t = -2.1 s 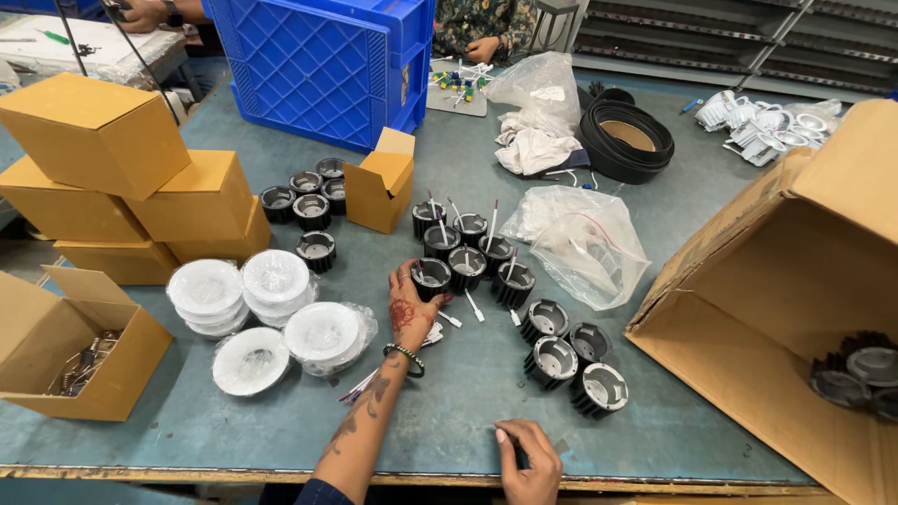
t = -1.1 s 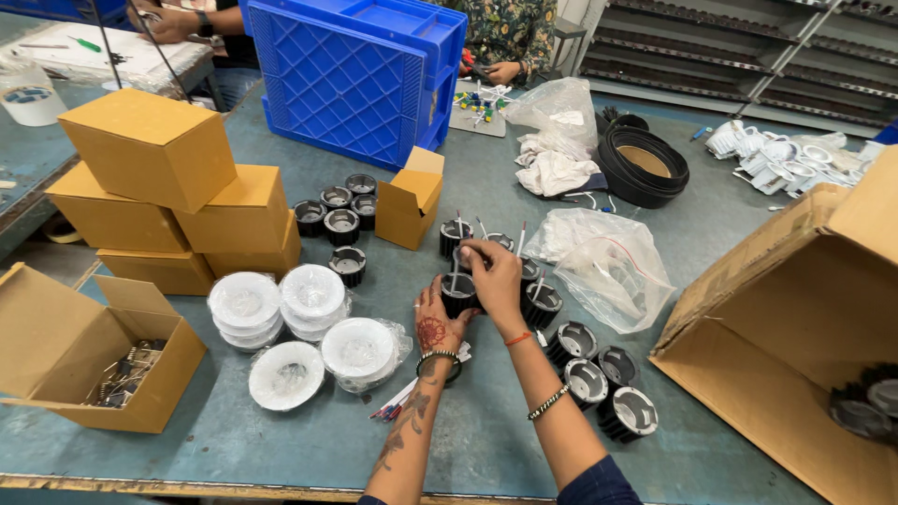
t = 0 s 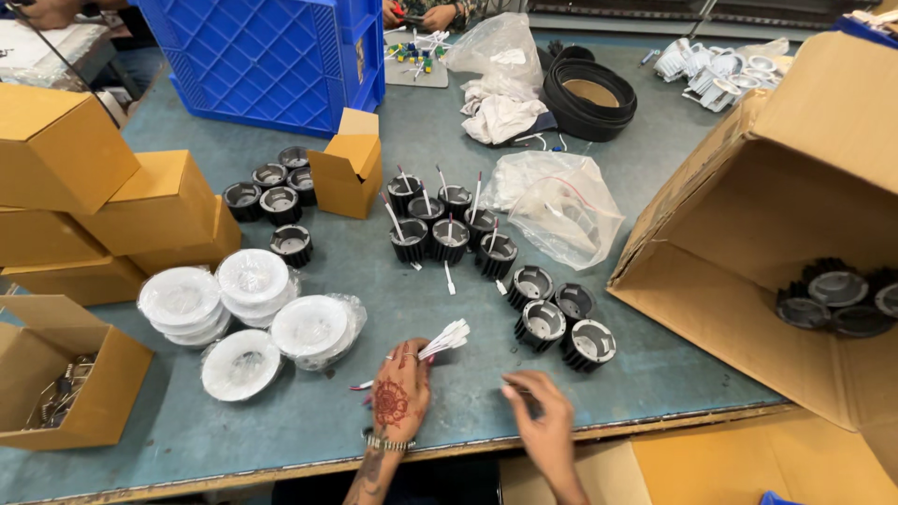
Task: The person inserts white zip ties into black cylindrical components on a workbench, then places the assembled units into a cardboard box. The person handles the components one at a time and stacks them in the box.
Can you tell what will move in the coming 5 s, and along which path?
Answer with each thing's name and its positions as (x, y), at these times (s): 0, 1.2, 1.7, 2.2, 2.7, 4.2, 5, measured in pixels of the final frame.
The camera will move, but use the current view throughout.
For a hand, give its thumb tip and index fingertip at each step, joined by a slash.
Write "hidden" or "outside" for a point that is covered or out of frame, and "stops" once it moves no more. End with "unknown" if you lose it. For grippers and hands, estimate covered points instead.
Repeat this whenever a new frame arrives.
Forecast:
bundle of white connector wires: (424, 352) (518, 371) (505, 378) (520, 379) (592, 359) (446, 362) (449, 364)
left hand: (426, 361)/(426, 348) (496, 399)/(478, 382) (488, 409)/(492, 415) (498, 405)/(496, 391) (413, 412)/(411, 438) (380, 374)/(388, 351) (533, 347)/(550, 293)
right hand: (507, 389)/(509, 374) (532, 353)/(515, 354) (523, 362)/(510, 366) (536, 356)/(523, 360) (629, 329)/(615, 332) (437, 404)/(421, 392) (439, 426)/(444, 392)

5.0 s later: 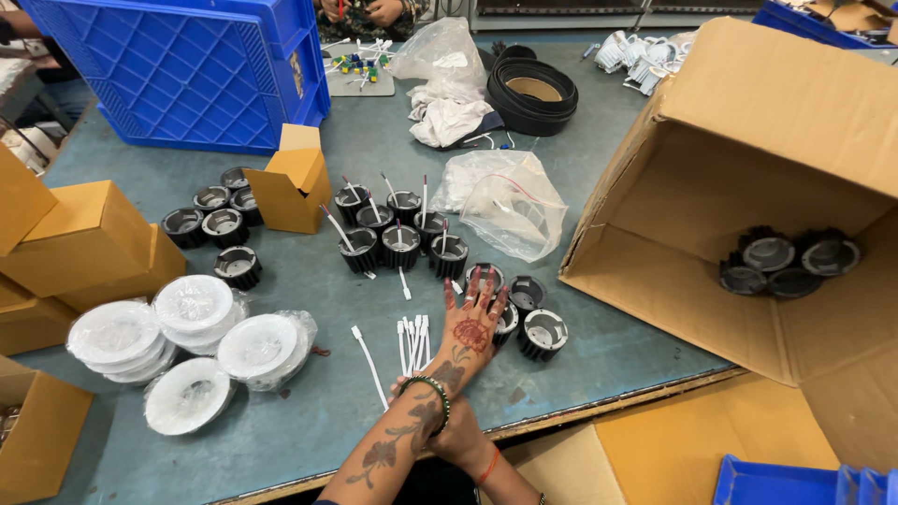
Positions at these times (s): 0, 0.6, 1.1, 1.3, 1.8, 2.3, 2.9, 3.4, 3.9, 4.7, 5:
black finned cylindrical housing: (498, 320) (326, 329) (327, 397) (334, 396) (338, 404) (422, 482) (452, 464) (450, 450) (445, 444) (369, 293) (378, 274)
white connector wire: hidden (445, 360) (434, 409) (418, 412) (419, 413) hidden hidden (447, 435) (438, 423) (362, 283) (363, 265)
left hand: (495, 338)/(506, 282) (340, 347)/(317, 296) (294, 381)/(328, 361) (303, 380)/(336, 359) (310, 389)/(337, 365) outside/(428, 422) outside/(388, 388) (475, 490)/(392, 382) (467, 481)/(399, 391) (336, 259)/(366, 268) (347, 246)/(327, 244)
right hand: (400, 425)/(403, 391) (429, 381)/(409, 368) (395, 406)/(391, 396) (376, 417)/(371, 408) (373, 417)/(369, 411) (461, 435)/(450, 424) (470, 459)/(474, 384) (474, 447)/(467, 423) (477, 458)/(461, 422) (451, 382)/(455, 371) (452, 382)/(456, 377)

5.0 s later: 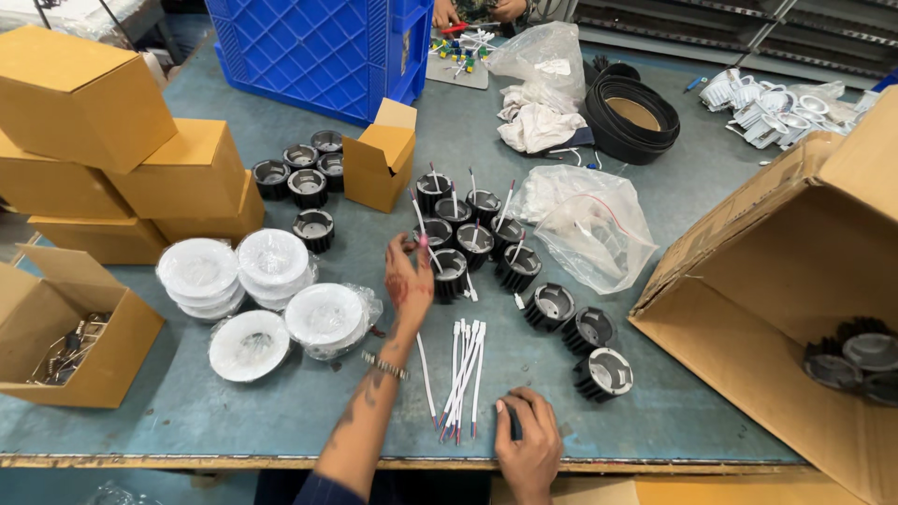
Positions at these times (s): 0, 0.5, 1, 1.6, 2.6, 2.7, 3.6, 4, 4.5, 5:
black finned cylindrical housing: (448, 274) (453, 251) stops
black finned cylindrical housing: (603, 375) (603, 375) (603, 375) (619, 392) (380, 387) (378, 388) (380, 392) (383, 398) (439, 494) (473, 473)
white connector wire: (435, 261) (442, 238) stops
white connector wire: hidden hidden hidden hidden (465, 369) (448, 374) (434, 409) (440, 413) hidden hidden
left hand: (425, 239)/(404, 232) (475, 269)/(423, 216) (575, 361)/(599, 334) (605, 431)/(649, 374) (343, 365)/(396, 359) (342, 365)/(394, 359) (350, 378)/(390, 356) (360, 389)/(393, 357) outside/(441, 428) outside/(450, 442)
right hand: (503, 405)/(508, 401) (500, 402)/(502, 397) (494, 437)/(484, 414) (484, 442)/(482, 397) (470, 384)/(447, 366) (465, 394)/(435, 370) (445, 439)/(428, 415) (449, 435)/(437, 421) (486, 478)/(473, 461) (520, 491)/(522, 462)

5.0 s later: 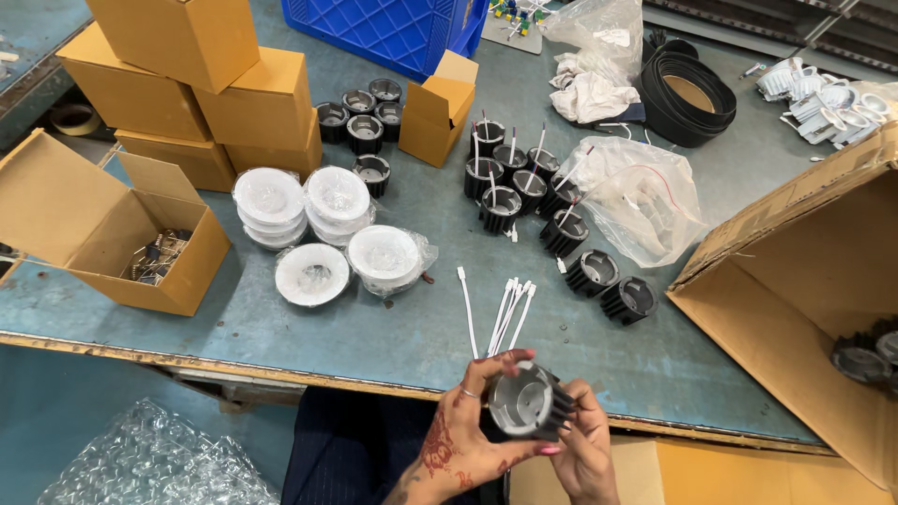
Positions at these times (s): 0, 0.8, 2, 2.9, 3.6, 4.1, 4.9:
black finned cylindrical housing: (528, 401) (495, 392) (492, 390) (530, 223) stops
black finned cylindrical housing: (592, 274) (592, 274) (592, 274) (592, 274) (595, 267) (428, 299) (449, 326)
white connector wire: hidden hidden (457, 368) hidden (542, 210) stops
white connector wire: hidden hidden hidden hidden hidden (527, 323) (537, 359)
left hand: (559, 451)/(518, 366) (484, 376)/(490, 384) (478, 371)/(493, 372) (551, 209)/(541, 199) (606, 288)/(593, 269) (395, 277)/(433, 271) (425, 310)/(442, 293)
right hand: (563, 426)/(565, 402) (516, 424)/(530, 390) (514, 418)/(514, 416) (555, 363)/(558, 356) (558, 363)/(560, 356) (533, 367)/(515, 351) (498, 349)/(496, 340)

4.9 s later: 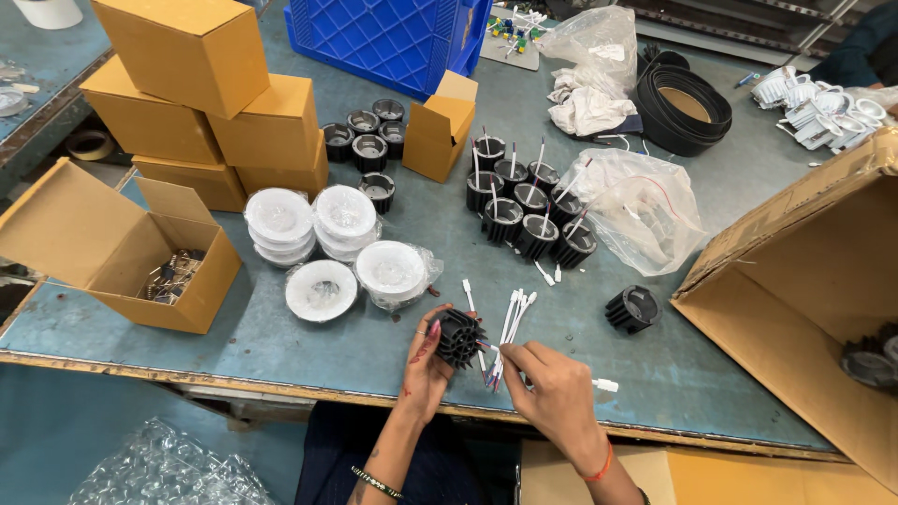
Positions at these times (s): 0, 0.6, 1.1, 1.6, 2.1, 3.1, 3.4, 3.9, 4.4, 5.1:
black finned cylindrical housing: (457, 338) (458, 343) (465, 358) (536, 440) (586, 464) (590, 460) (589, 453) (538, 403) (534, 402) (493, 407)
white connector wire: (544, 369) (542, 369) (548, 387) hidden hidden hidden hidden hidden (544, 391) (523, 425)
left hand: (434, 323)/(450, 306) (436, 329)/(451, 309) (464, 354)/(456, 323) (576, 489)/(557, 413) (610, 504)/(626, 456) (602, 459)/(617, 421) (594, 469)/(613, 431) (575, 444)/(525, 353) (572, 446)/(533, 358) (467, 370)/(490, 352)
right hand: (506, 360)/(504, 351) (501, 362)/(499, 349) (508, 370)/(510, 362) (567, 419)/(563, 407) (600, 432)/(579, 417) (594, 418)/(572, 424) (619, 438)/(580, 408) (577, 427)/(582, 397) (577, 427)/(574, 417) (534, 431)/(537, 417)

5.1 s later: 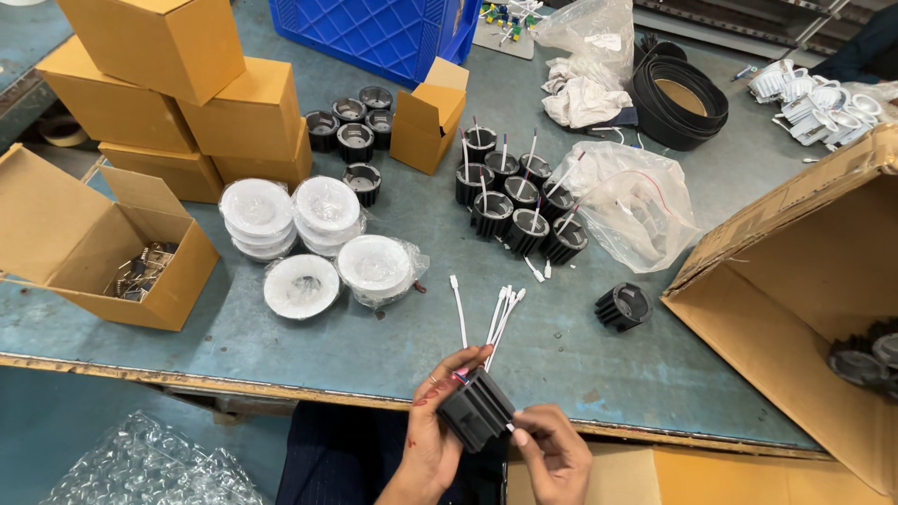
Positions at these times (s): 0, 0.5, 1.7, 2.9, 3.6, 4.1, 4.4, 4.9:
black finned cylindrical housing: (477, 410) (487, 409) (462, 231) (451, 209) stops
black finned cylindrical housing: (622, 306) (622, 306) (622, 306) (622, 306) (481, 294) (430, 319) (430, 327) (429, 335)
white connector wire: (508, 426) (516, 428) (463, 208) (458, 193) stops
white connector wire: hidden hidden hidden hidden hidden (501, 334) (518, 334) (519, 372)
left hand: (452, 370)/(475, 351) (475, 382)/(494, 369) (470, 175)/(460, 174) (633, 328)/(651, 284) (480, 300)/(479, 269) (413, 301)/(442, 292) (410, 308)/(445, 295) (412, 317)/(447, 299)
right hand: (520, 432)/(523, 417) (518, 428)/(534, 410) (555, 360)/(557, 359) (553, 361)/(556, 358) (555, 360)/(556, 357) (508, 364)/(494, 347) (520, 341)/(514, 327) (492, 366)/(480, 343)

